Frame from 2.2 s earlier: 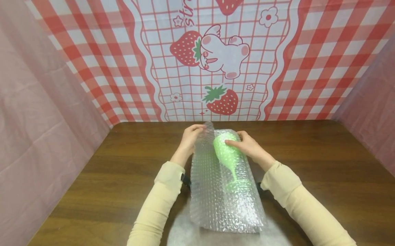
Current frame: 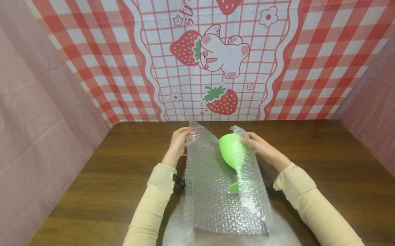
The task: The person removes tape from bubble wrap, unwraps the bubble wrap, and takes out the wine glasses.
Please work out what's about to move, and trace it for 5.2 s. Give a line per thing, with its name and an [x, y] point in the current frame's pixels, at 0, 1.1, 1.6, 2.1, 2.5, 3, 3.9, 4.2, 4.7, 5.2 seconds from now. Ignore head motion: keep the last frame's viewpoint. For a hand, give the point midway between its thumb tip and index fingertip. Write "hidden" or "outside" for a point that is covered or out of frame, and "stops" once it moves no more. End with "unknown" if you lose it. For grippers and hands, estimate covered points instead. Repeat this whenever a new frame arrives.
clear bubble wrap sheet: [225, 183] [225, 182] [225, 182] [225, 181] [225, 182] [227, 181] [231, 180] [234, 180] stops
left hand: [196, 130] [192, 131] [191, 133] [190, 134] [189, 135] [189, 135] [193, 138] [192, 140] stops
right hand: [245, 137] [252, 139] [254, 140] [256, 141] [258, 142] [259, 142] [265, 138] [267, 140] [271, 142] [273, 143]

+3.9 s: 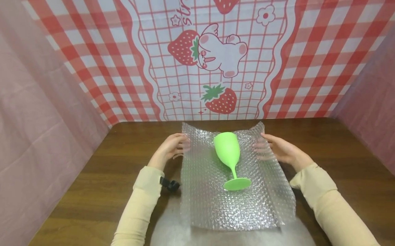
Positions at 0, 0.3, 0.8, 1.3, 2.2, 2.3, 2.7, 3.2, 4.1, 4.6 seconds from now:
right hand: [263, 136] [266, 139] [270, 140] [272, 142] [277, 141] [279, 138] [277, 128] [261, 126] [241, 146] [237, 153]

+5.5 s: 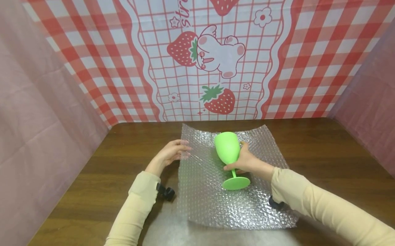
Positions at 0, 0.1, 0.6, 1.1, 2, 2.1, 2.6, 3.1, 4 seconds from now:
green plastic wine glass: [230, 156] [230, 157] [231, 156] [235, 152] [243, 141] [245, 138] [257, 128] [264, 122] [282, 110]
right hand: [237, 154] [238, 154] [240, 155] [243, 152] [250, 142] [252, 140] [259, 131] [258, 124] [274, 114]

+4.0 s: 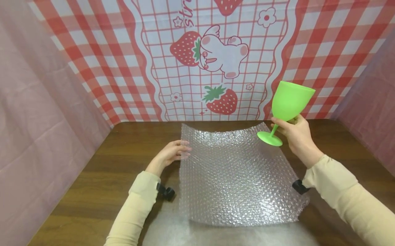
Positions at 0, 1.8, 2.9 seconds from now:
green plastic wine glass: [285, 111] hidden [296, 128]

